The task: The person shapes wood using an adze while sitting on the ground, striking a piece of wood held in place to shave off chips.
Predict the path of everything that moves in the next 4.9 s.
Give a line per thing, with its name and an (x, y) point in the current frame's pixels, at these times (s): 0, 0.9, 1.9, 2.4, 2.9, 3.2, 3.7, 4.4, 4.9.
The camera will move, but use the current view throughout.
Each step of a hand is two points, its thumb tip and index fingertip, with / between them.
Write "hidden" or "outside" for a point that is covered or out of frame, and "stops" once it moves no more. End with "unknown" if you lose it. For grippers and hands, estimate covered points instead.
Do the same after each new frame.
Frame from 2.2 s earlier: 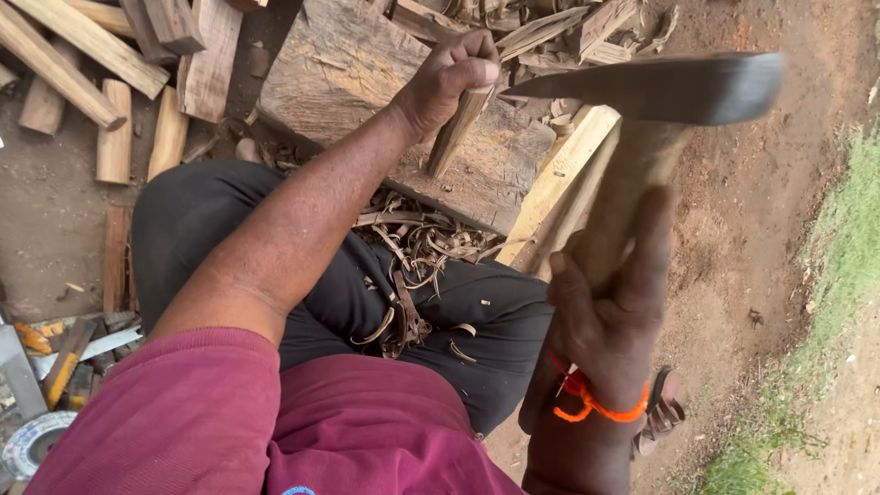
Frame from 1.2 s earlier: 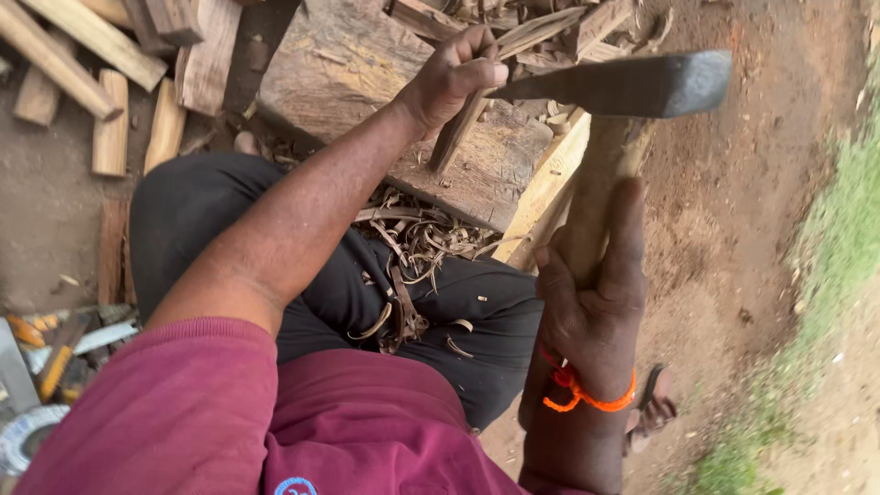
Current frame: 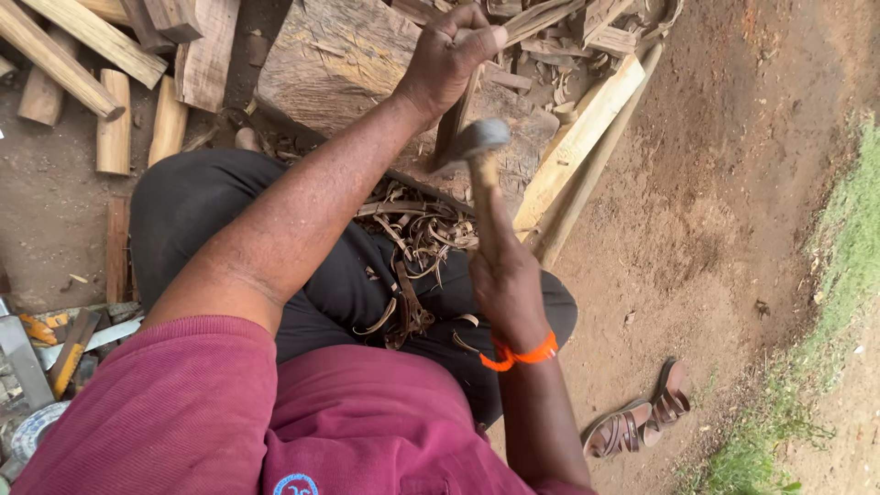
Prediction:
adze with wooden handle: (485, 184) (503, 179) (554, 149) (491, 194) (502, 191) (564, 165) (565, 153) (495, 188) (536, 160)
short dark wooden peg: (459, 107) (457, 99) (462, 121) (461, 124) (470, 116) (462, 114) (458, 121) (458, 126) (466, 122)
left hand: (501, 45)/(489, 55) (481, 39)/(480, 39) (495, 60)/(496, 68) (493, 53)/(499, 51) (496, 51)/(496, 60) (490, 53)/(495, 61) (492, 59)/(495, 67) (494, 59)/(495, 65) (498, 61)/(496, 72)
right hand: (494, 252)/(509, 179) (502, 255)/(530, 187) (522, 239)/(572, 158) (499, 245)/(541, 175) (493, 257)/(519, 182) (520, 257)/(568, 186) (523, 246)/(575, 171) (490, 263)/(518, 179) (504, 243)/(553, 163)

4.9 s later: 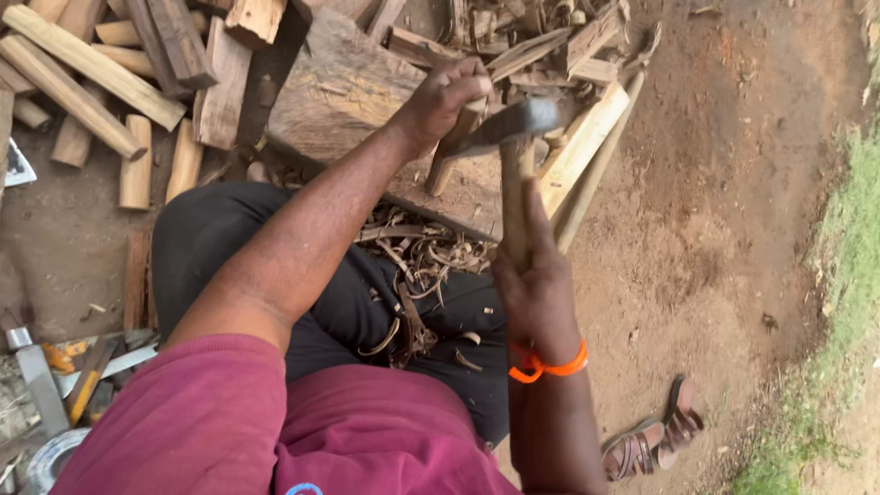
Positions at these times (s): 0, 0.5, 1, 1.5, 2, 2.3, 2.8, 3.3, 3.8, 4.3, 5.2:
adze with wooden handle: (517, 179) (485, 213) (649, 169) (565, 163) (579, 166) (511, 211) (476, 211) (505, 180) (484, 201) (481, 195) (572, 168)
short dark wooden peg: (452, 147) (451, 146) (441, 146) (442, 145) (446, 145) (452, 147) (440, 144) (438, 145) (436, 138) stops
left hand: (478, 90)/(477, 100) (484, 75)/(480, 97) (467, 90)/(467, 102) (478, 82)/(466, 92) (486, 94)/(464, 96) (473, 76)/(473, 93) (462, 79)/(467, 89) (460, 77)/(464, 96) (457, 79)/(463, 98) (450, 78)/(459, 93) (462, 77)/(466, 92)
right hand: (494, 258)/(533, 180) (479, 276)/(499, 207) (560, 268)/(634, 197) (522, 257)/(570, 186) (532, 259)/(582, 188) (523, 264)/(536, 197) (500, 265)/(531, 197) (499, 260)/(537, 177) (487, 268)/(510, 191) (490, 274)/(506, 191) (522, 269)/(569, 196)

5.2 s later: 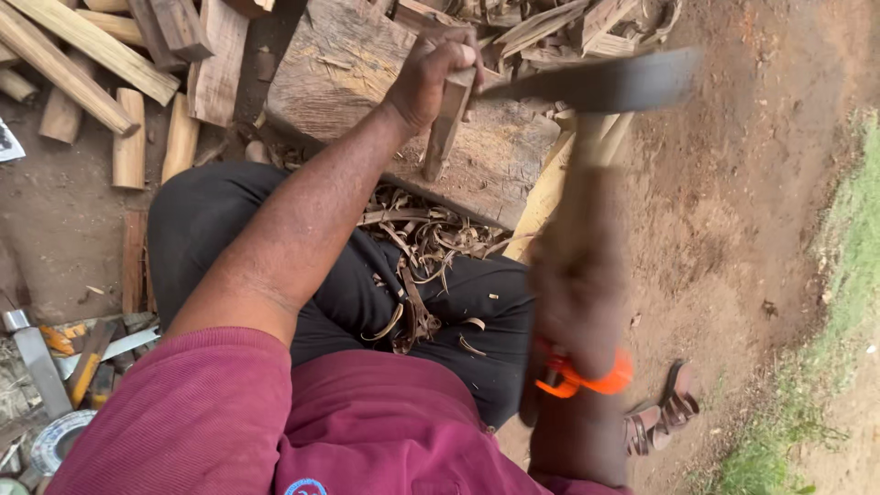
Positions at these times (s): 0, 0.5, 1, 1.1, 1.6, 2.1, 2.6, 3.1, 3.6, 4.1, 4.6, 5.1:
adze with wooden handle: (587, 157) (544, 174) (609, 149) (513, 166) (492, 170) (481, 183) (485, 184) (479, 191) (584, 161) (559, 161) (546, 168) (538, 168)
left hand: (471, 57)/(474, 74) (453, 41)/(462, 60) (468, 73)/(464, 81) (466, 69)/(464, 78) (459, 55)/(460, 64) (460, 48)/(454, 55) (471, 50)/(456, 58) (465, 36)/(453, 51) (462, 51)/(472, 67) (473, 47)/(480, 71) (466, 52)/(472, 69) (458, 41)/(465, 45)
right hand: (531, 261)/(583, 186) (509, 261)/(550, 188) (538, 252)/(600, 175) (509, 253)/(538, 171) (492, 249)/(518, 166) (490, 262)/(505, 177) (490, 259)/(506, 185) (487, 259)/(507, 190) (534, 255)/(599, 175) (523, 254)/(578, 179) (518, 260)/(566, 175) (515, 261)/(552, 183)

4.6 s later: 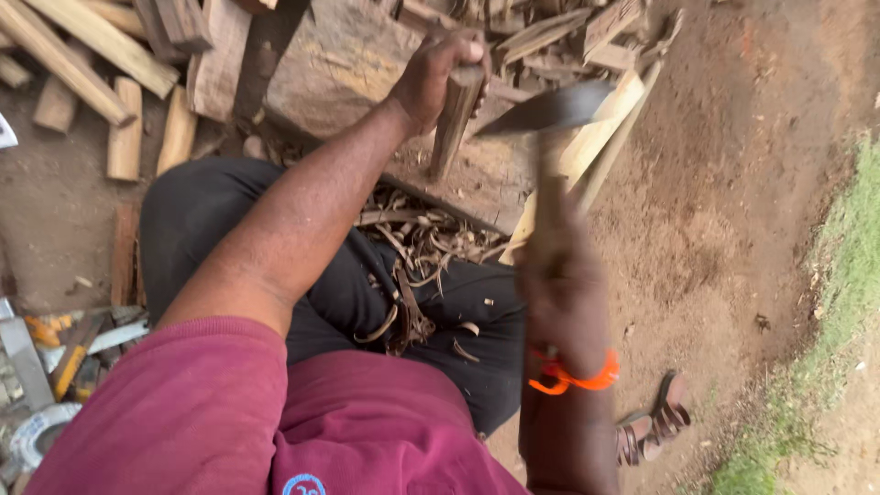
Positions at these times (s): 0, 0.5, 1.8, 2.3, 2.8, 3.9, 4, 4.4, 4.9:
adze with wooden handle: (551, 170) (543, 170) (480, 189) (498, 174) (483, 189) (547, 172) (574, 166) (548, 171) (546, 171)
short dark wooden peg: (454, 121) (458, 112) (448, 103) (457, 118) (459, 119) hidden hidden (451, 103) (452, 106)
left hand: (474, 53)/(479, 71) (466, 42)/(473, 47) (455, 28)/(460, 38) (483, 57)/(476, 61) (493, 49)/(465, 55) unknown
right hand: (522, 261)/(571, 178) (518, 263)/(557, 185) (482, 253)/(505, 180) (498, 250)/(529, 174) (487, 253)/(505, 174) (513, 265)/(548, 187) (523, 265)/(561, 190) (515, 258)/(559, 190) (511, 257)/(554, 187)

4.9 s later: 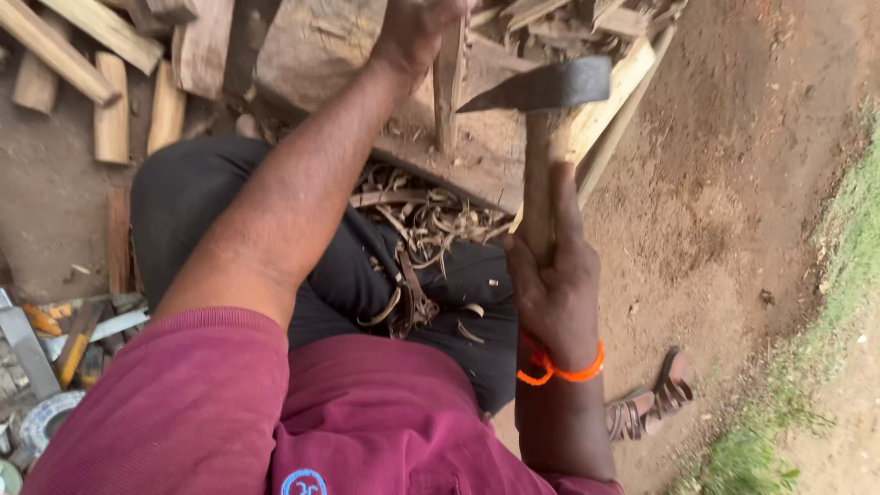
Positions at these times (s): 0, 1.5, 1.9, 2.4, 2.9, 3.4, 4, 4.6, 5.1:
adze with wooden handle: (547, 151) (488, 170) (541, 141) (533, 145) (512, 150) (481, 159) (534, 154) (568, 158) (575, 157)
short dark wooden peg: (448, 83) (449, 88) (437, 81) (436, 79) (431, 71) (438, 67) (439, 70) (430, 76) (432, 69)
left hand: (467, 15)/outside outside/(472, 33) outside/(462, 23) outside/(455, 21) outside/(444, 8) outside outside outside/(455, 26) outside/(453, 7)
right hand: (510, 241)/(555, 168) (492, 232)/(528, 158) (502, 231)/(542, 155) (506, 240)/(546, 157) (502, 232)/(533, 165) (481, 232)/(509, 158) (507, 243)/(549, 166) (527, 251)/(577, 179) (526, 246)/(578, 176)

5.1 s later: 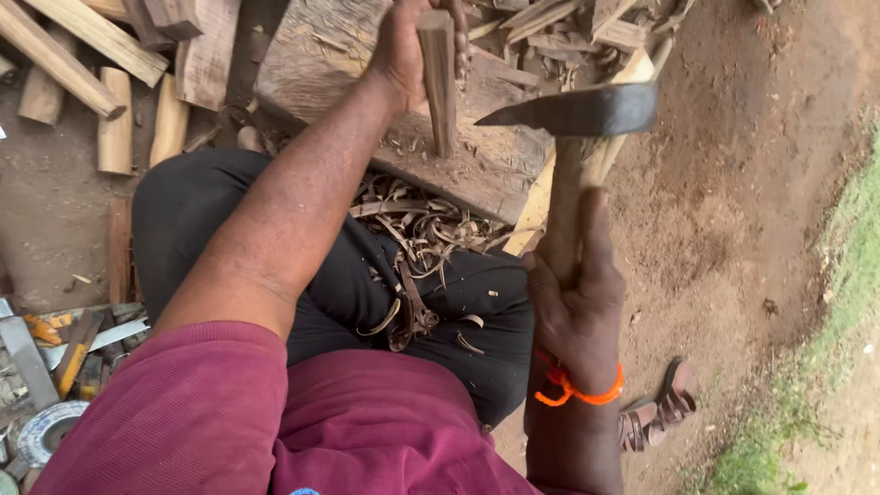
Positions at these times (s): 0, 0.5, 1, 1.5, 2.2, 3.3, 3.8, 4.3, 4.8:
adze with wooden handle: (577, 172) (562, 169) (539, 201) (523, 194) (525, 185) (528, 189) (518, 189) (507, 185) (505, 184)
short dark wooden peg: (439, 83) (453, 87) (472, 90) (453, 94) (453, 100) (423, 79) (432, 61) (425, 45) (419, 50)
left hand: outside/(459, 24) (477, 15)/(483, 28) (500, 28)/(488, 20) (471, 41)/(469, 19) (447, 152)/(453, 119) (409, 99)/(416, 55) (462, 51)/(441, 19) (447, 46)/(428, 16) (440, 57)/(419, 41)
right hand: (528, 258)/(581, 191) (519, 255)/(566, 189) (515, 260)/(559, 199) (506, 253)/(531, 184) (502, 239)/(540, 166) (494, 238)/(543, 167) (486, 240)/(535, 172) (480, 243)/(520, 179) (476, 237)/(519, 175)

